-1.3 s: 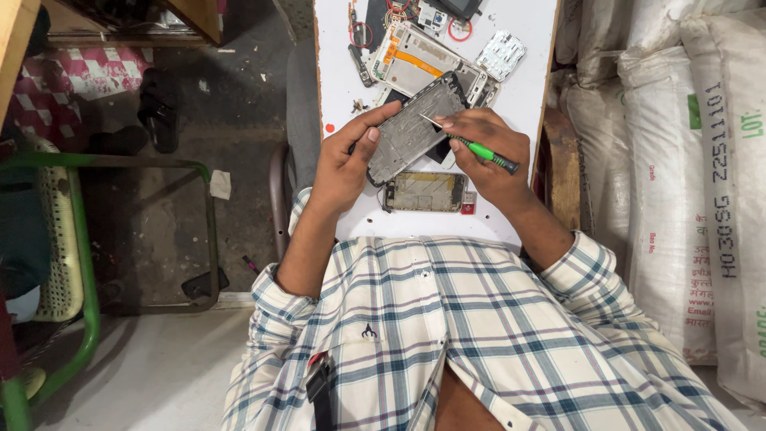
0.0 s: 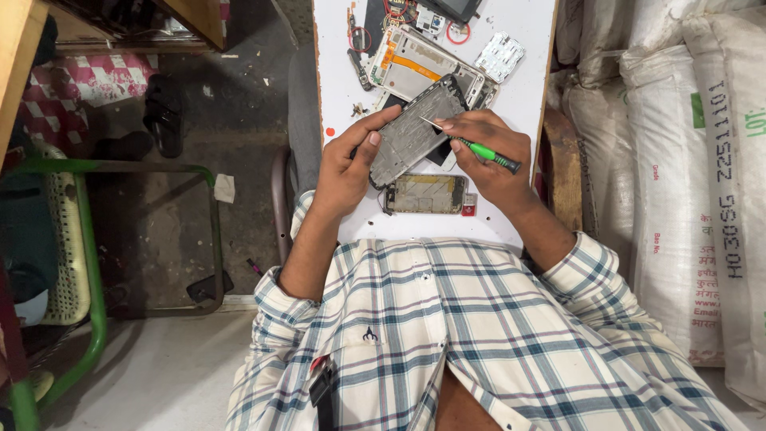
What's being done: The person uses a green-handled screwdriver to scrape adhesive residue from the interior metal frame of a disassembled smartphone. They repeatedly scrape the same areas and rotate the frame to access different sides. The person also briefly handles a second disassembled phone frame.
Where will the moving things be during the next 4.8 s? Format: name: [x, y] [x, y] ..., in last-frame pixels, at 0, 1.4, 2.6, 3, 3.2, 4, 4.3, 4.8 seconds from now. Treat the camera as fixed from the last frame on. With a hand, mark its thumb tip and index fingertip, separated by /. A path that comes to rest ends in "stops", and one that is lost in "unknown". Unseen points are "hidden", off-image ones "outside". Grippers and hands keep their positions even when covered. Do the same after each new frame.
grey metal phone frame: [414, 131] [416, 130] [416, 131] [416, 131] [417, 136] [416, 137] [416, 145] [412, 149]
green-handled screwdriver: [476, 148] [482, 146] [474, 151] [477, 143] [478, 145] [469, 160] [464, 171] [465, 172]
left hand: [379, 134]/[393, 113] [381, 133]/[394, 113] [382, 135]/[395, 111] [382, 136]/[396, 113] [384, 136]/[396, 114] [388, 146]/[399, 121] stops
right hand: [452, 143]/[445, 127] [456, 140]/[452, 127] [453, 144]/[448, 129] [452, 141]/[448, 124] [453, 138]/[450, 120] [450, 147]/[448, 133] [448, 157]/[445, 143] [448, 162]/[442, 147]

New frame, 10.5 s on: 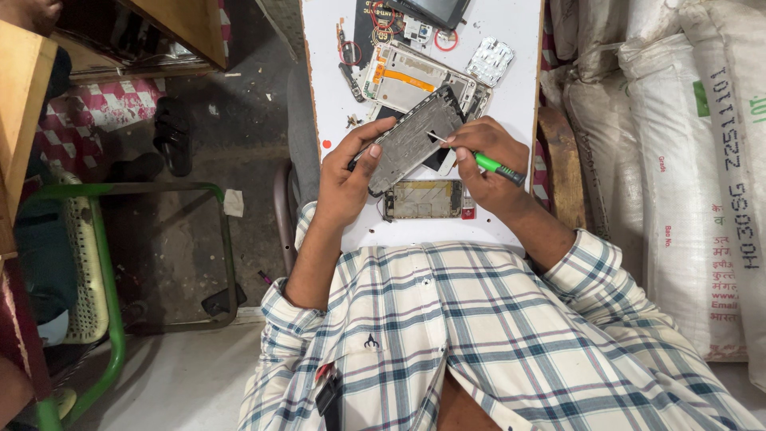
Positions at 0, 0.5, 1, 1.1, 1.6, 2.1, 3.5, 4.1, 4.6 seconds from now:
green-handled screwdriver: [481, 159] [481, 158] [483, 156] [481, 158] [482, 154] [482, 152] [471, 163] [462, 171] [458, 174]
right hand: [459, 145]/[452, 142] [458, 144]/[451, 142] [460, 144]/[452, 142] [459, 144]/[451, 143] [460, 141]/[452, 139] [459, 141]/[452, 138] [447, 150]/[442, 147] [438, 163]/[433, 159] [437, 162]/[432, 156]

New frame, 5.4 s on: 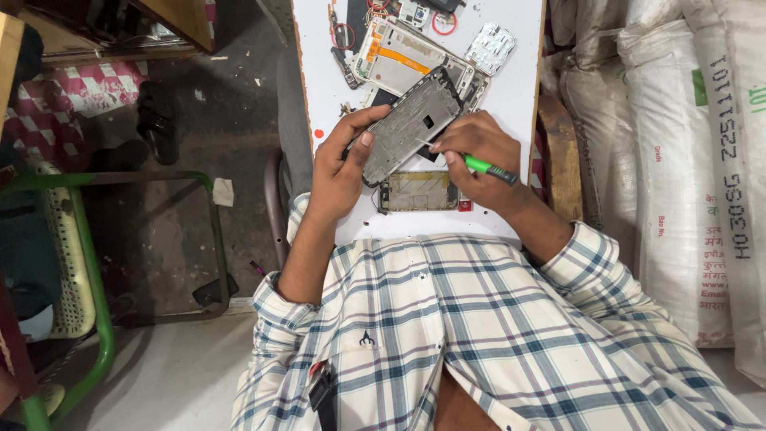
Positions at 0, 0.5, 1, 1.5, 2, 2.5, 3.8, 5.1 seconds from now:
green-handled screwdriver: [470, 162] [479, 153] [475, 154] [475, 154] [478, 151] [476, 157] [451, 175] [458, 160]
right hand: [448, 147]/[444, 147] [452, 139]/[447, 141] [450, 142]/[443, 145] [448, 141]/[444, 142] [451, 140]/[446, 141] [449, 146]/[445, 146] [433, 162]/[428, 157] [435, 153]/[428, 147]

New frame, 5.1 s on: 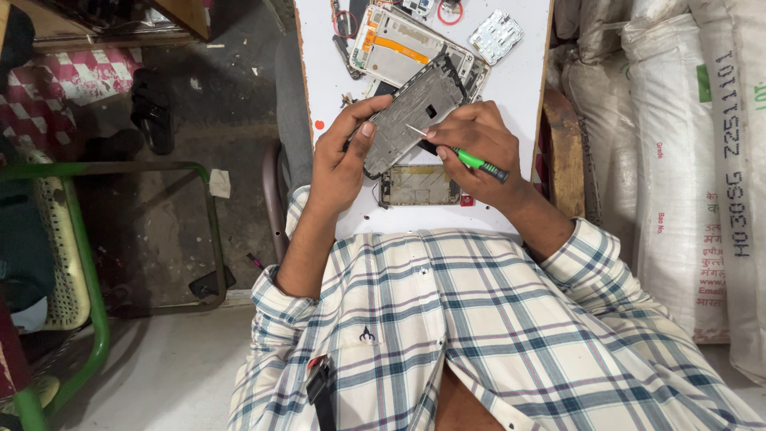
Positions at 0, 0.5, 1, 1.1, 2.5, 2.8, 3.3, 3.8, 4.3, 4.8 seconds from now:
grey metal phone frame: [410, 116] [411, 117] [411, 118] [411, 118] [409, 118] [408, 128] [410, 133] [408, 139] stops
green-handled screwdriver: [462, 156] [460, 160] [465, 153] [458, 162] [468, 157] [471, 163] [487, 158] [485, 161] [466, 181] [465, 174]
left hand: [371, 125]/[385, 103] [370, 125]/[384, 103] [371, 124]/[385, 104] [371, 124]/[385, 104] [372, 128]/[386, 108] [372, 128]/[393, 110] [383, 132]/[400, 116] [381, 142]/[396, 122] stops
right hand: [438, 148]/[432, 142] [439, 147]/[432, 141] [439, 149]/[432, 142] [439, 150]/[432, 142] [447, 145]/[440, 142] [456, 149]/[442, 144] [460, 152]/[454, 147] [456, 153]/[444, 146] [446, 157]/[438, 149] [438, 161]/[429, 156]

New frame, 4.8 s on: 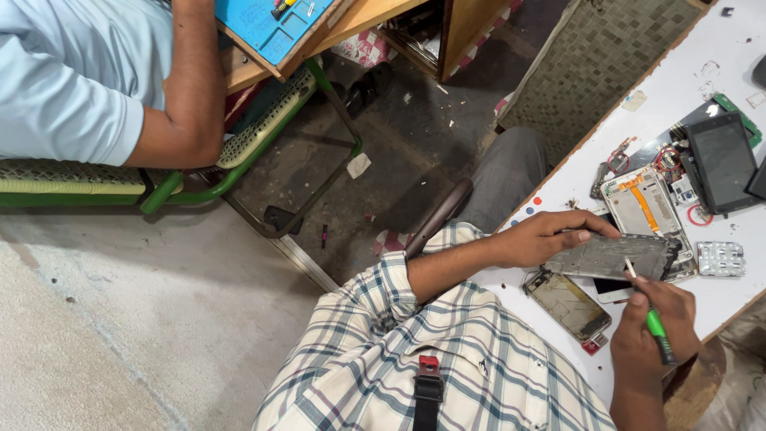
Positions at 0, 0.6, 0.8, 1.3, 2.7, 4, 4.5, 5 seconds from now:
green-handled screwdriver: [651, 316] [654, 312] [621, 311] [651, 309] [648, 332] [671, 328] [654, 338] [644, 337]
left hand: [590, 240]/[615, 236] [591, 241]/[616, 237] [591, 242]/[616, 238] [592, 253]/[617, 241] [587, 247]/[608, 240] [596, 251]/[605, 244] [598, 238]/[603, 226] [596, 235]/[603, 224]
right hand: [632, 289]/[631, 280] [637, 289]/[636, 282] [617, 288]/[620, 280] [638, 290]/[639, 275] [649, 303]/[645, 298] [673, 303]/[675, 298] [654, 300]/[666, 299] [637, 301]/[639, 303]

